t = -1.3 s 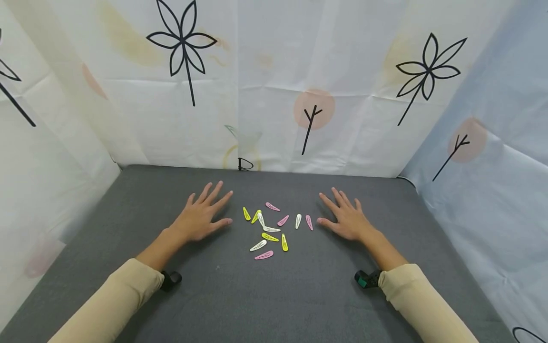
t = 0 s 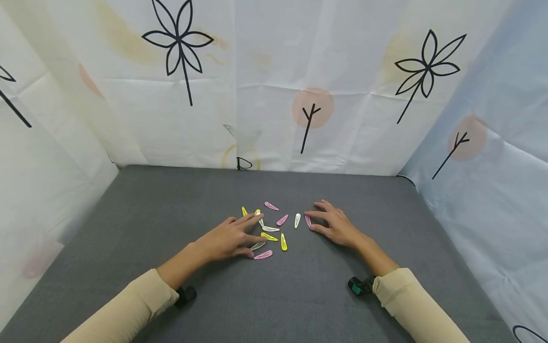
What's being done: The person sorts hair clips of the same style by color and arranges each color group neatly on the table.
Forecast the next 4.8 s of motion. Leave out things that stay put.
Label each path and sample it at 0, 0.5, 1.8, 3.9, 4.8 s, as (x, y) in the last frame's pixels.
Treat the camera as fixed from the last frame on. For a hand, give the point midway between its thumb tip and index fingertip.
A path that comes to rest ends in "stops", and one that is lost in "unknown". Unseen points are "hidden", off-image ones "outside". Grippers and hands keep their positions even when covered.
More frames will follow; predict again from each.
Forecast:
pink hair clip: (264, 255) (264, 254) (253, 248) (208, 232) (207, 232)
left hand: (258, 251) (261, 253) (253, 252) (206, 230) (260, 215)

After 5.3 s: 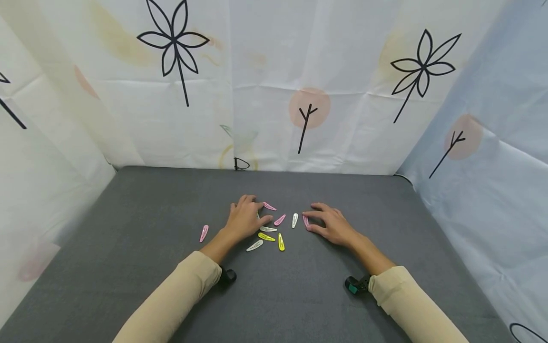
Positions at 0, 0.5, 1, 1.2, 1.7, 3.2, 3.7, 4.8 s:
pink hair clip: (270, 207) (269, 207) (268, 207) (268, 208) (257, 211) (213, 234) (213, 234) hidden
left hand: (267, 212) (268, 210) (270, 210) (269, 211) (258, 217) (212, 239) (212, 238) (251, 225)

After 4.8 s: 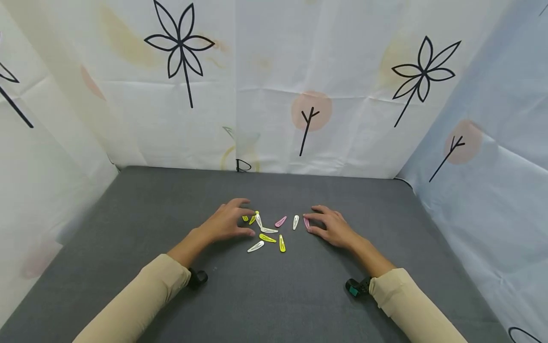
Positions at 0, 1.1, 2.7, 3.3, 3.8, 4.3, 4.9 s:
pink hair clip: (281, 222) (282, 222) (281, 223) (270, 222) (243, 233) (226, 237) (224, 237)
left hand: (253, 226) (278, 222) (281, 225) (270, 226) (242, 237) (226, 240) (224, 239)

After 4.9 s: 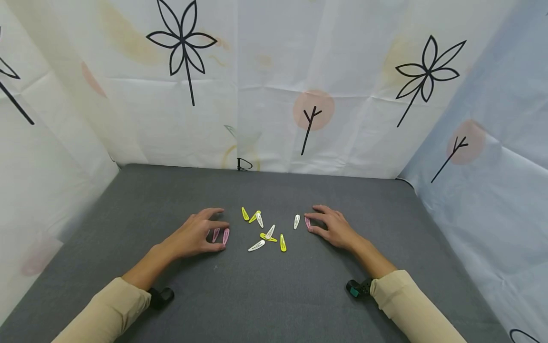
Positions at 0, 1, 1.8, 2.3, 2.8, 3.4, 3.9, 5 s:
pink hair clip: (308, 223) (308, 223) (308, 223) (308, 223) (307, 224) (266, 228) (241, 236) (236, 236)

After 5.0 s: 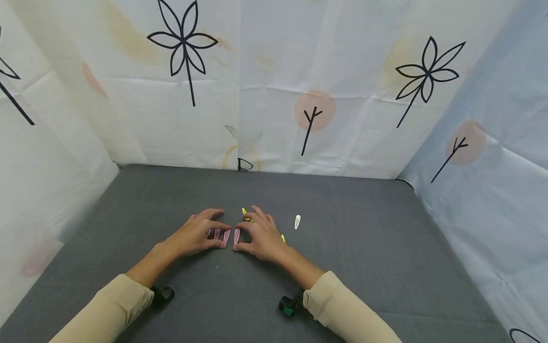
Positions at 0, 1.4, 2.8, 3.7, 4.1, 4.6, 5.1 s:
left hand: (225, 238) (225, 239) (226, 239) (248, 244) (255, 247) (257, 248) (259, 250)
right hand: (233, 238) (295, 223) stops

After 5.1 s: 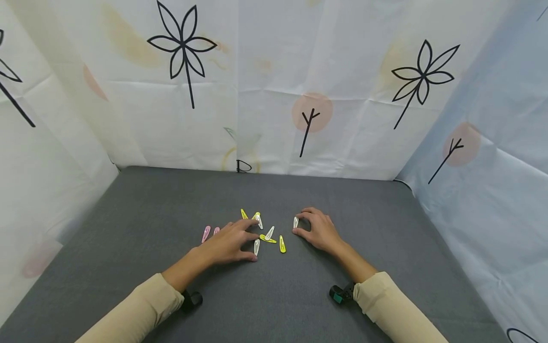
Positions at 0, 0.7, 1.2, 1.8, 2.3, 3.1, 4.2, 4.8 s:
white hair clip: (257, 247) (236, 240) (211, 247) (199, 257) (199, 256) (199, 257) hidden hidden
left hand: (257, 250) (236, 244) (211, 251) (199, 260) (199, 260) (216, 249) (268, 238) (268, 235)

